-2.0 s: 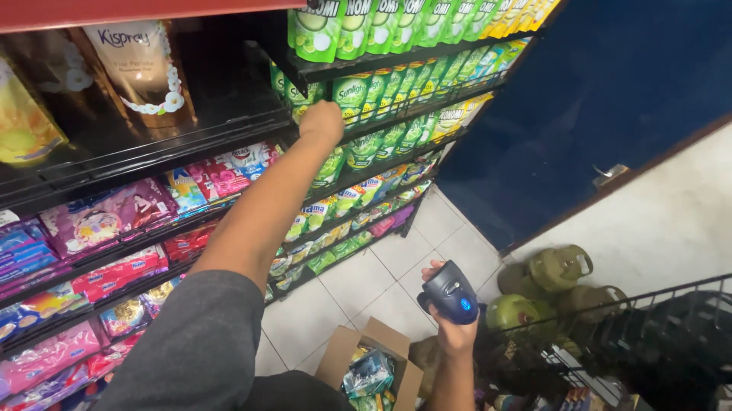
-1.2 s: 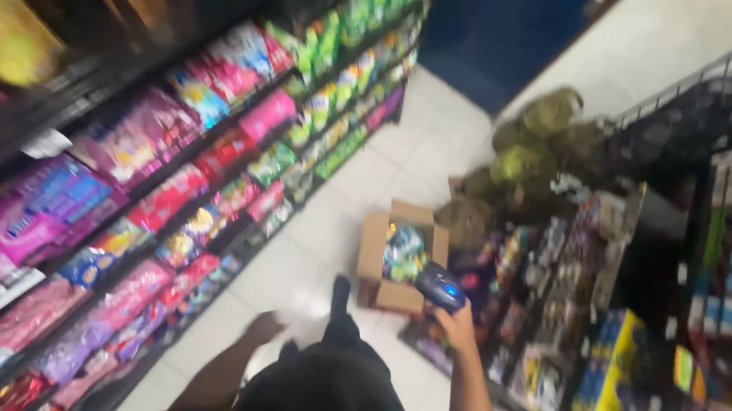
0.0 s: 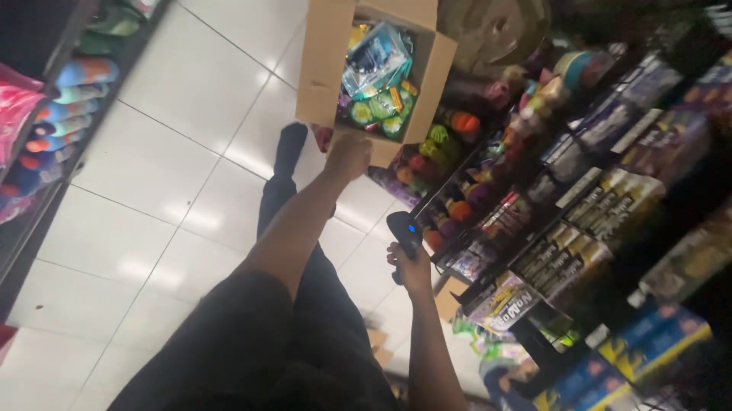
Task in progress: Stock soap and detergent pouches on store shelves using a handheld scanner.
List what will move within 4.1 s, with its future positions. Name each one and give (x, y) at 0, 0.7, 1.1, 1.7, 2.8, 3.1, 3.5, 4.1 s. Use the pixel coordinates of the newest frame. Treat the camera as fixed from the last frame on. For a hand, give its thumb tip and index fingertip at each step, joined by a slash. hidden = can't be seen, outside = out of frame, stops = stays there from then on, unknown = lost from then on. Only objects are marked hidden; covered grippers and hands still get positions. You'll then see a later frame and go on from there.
black handheld barcode scanner: (404, 235) (394, 240) (400, 231) (395, 321) outside outside outside outside
green Sunlight soap pouch: (374, 107) (374, 107) (365, 144) (333, 345) outside outside outside outside
left hand: (367, 154)/(368, 152) (374, 136)/(363, 128) (368, 160)/(368, 148) (310, 378)/(354, 345) outside outside outside outside
right hand: (394, 246)/(394, 242) (384, 254)/(387, 248) (389, 239)/(389, 231) (379, 353)/(386, 308) outside outside outside outside

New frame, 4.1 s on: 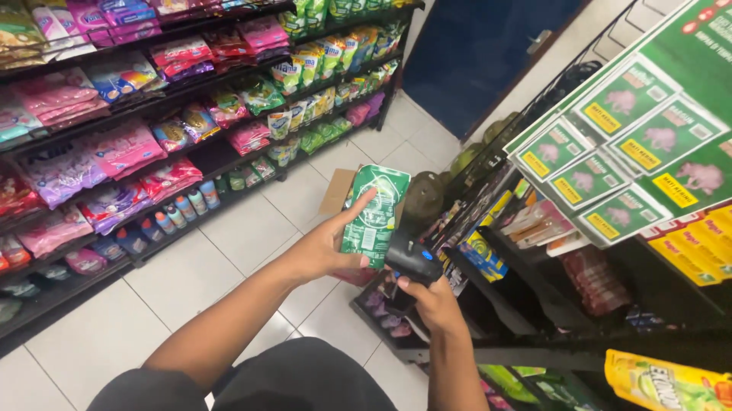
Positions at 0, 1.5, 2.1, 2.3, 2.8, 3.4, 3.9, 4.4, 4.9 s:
black handheld barcode scanner: (413, 261) (348, 271) (355, 229) (330, 190) (259, 98) (287, 22) (295, 34) (295, 41) (301, 45)
green Sunlight soap pouch: (374, 215) (331, 238) (349, 203) (335, 161) (309, 101) (330, 32) outside outside outside
left hand: (366, 266)/(373, 192) (325, 271)/(313, 220) (338, 247)/(337, 216) (327, 209)/(331, 177) (288, 127)/(278, 115) (306, 42)/(299, 30) (304, 52)/(296, 39) (302, 59)/(295, 43) (306, 62)/(299, 43)
right hand: (399, 283)/(395, 258) (341, 290)/(342, 271) (347, 244)/(352, 225) (325, 209)/(331, 195) (302, 119)/(314, 100) (339, 27)/(335, 28) outside outside outside

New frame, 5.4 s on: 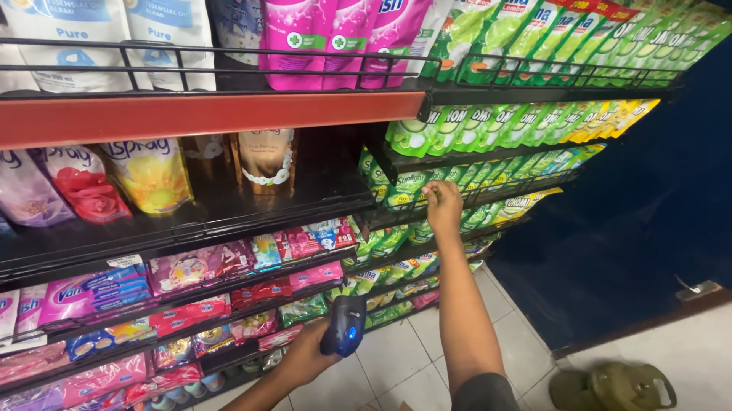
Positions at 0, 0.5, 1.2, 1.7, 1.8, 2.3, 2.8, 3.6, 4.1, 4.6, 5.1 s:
black handheld barcode scanner: (344, 325) (339, 326) outside outside outside outside outside outside outside outside outside
green Sunlight soap pouch: (408, 190) (407, 188) (391, 192) stops
left hand: (343, 355)/(344, 327) (338, 358)/(337, 327) outside outside outside outside outside outside outside outside outside
right hand: (424, 189)/(430, 184) (427, 191)/(436, 184) outside outside outside outside outside outside outside outside outside

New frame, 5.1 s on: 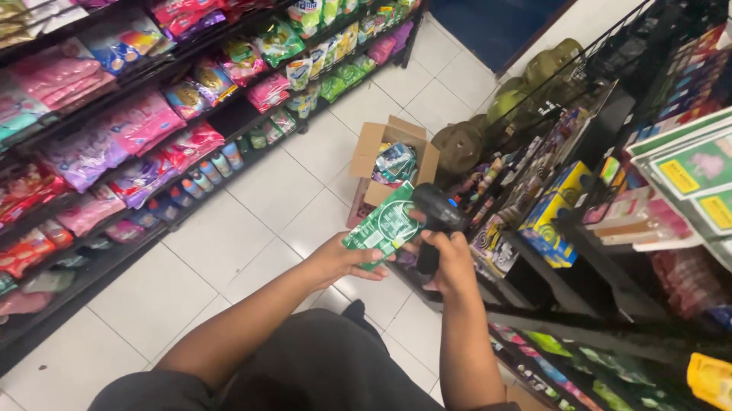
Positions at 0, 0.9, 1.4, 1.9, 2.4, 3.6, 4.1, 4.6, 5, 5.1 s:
black handheld barcode scanner: (437, 213) (423, 242) (453, 254) (486, 198) (426, 163) outside outside stops
green Sunlight soap pouch: (385, 226) (355, 215) (402, 176) (418, 151) (400, 180) outside outside outside outside outside
left hand: (378, 253)/(388, 244) (356, 257)/(360, 194) (392, 227)/(404, 164) (421, 200)/(378, 130) (379, 171)/(398, 172) (320, 25)/(317, 26) (321, 4)/(316, 5) outside (323, 5)/(318, 6) (323, 6)/(318, 7)
right hand: (427, 234)/(420, 212) (418, 275)/(427, 243) (461, 278)/(471, 257) (470, 227)/(484, 198) (413, 188)/(426, 160) outside outside outside outside outside

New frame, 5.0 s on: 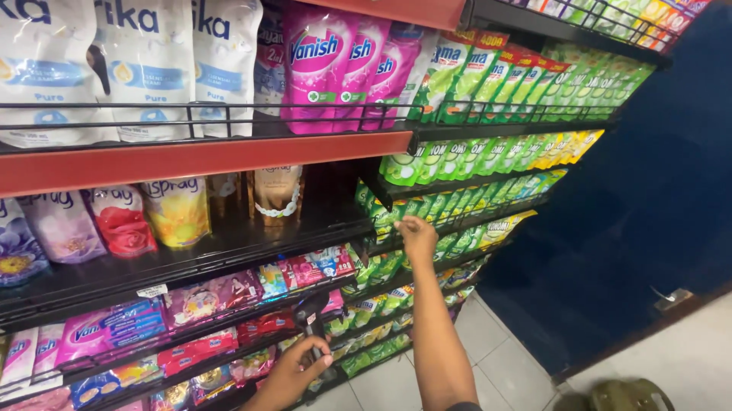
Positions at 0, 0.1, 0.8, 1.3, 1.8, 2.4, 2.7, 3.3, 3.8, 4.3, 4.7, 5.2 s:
black handheld barcode scanner: (311, 320) (310, 319) (308, 331) (298, 356) outside outside outside outside outside outside outside outside
left hand: (330, 361)/(325, 358) (330, 361)/(326, 357) (327, 373)/(323, 370) (308, 401)/(304, 390) outside outside outside outside outside outside outside outside
right hand: (396, 222)/(404, 218) (395, 224)/(403, 220) (393, 227)/(401, 225) (365, 322)/(362, 329) outside outside outside outside outside outside outside outside

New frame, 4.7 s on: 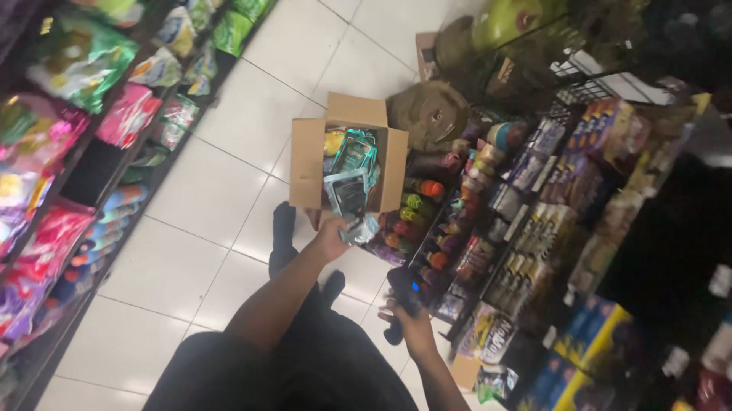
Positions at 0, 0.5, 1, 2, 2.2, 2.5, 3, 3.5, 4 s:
black handheld barcode scanner: (404, 293) (407, 327) outside outside outside outside outside outside outside
blue Kispray pouch: (349, 202) (364, 267) (287, 405) outside outside outside outside outside outside
left hand: (345, 224)/(355, 215) (350, 326)/(359, 296) outside outside outside outside outside outside outside
right hand: (390, 305)/(390, 296) (386, 351)/(392, 325) outside outside outside outside outside outside unknown

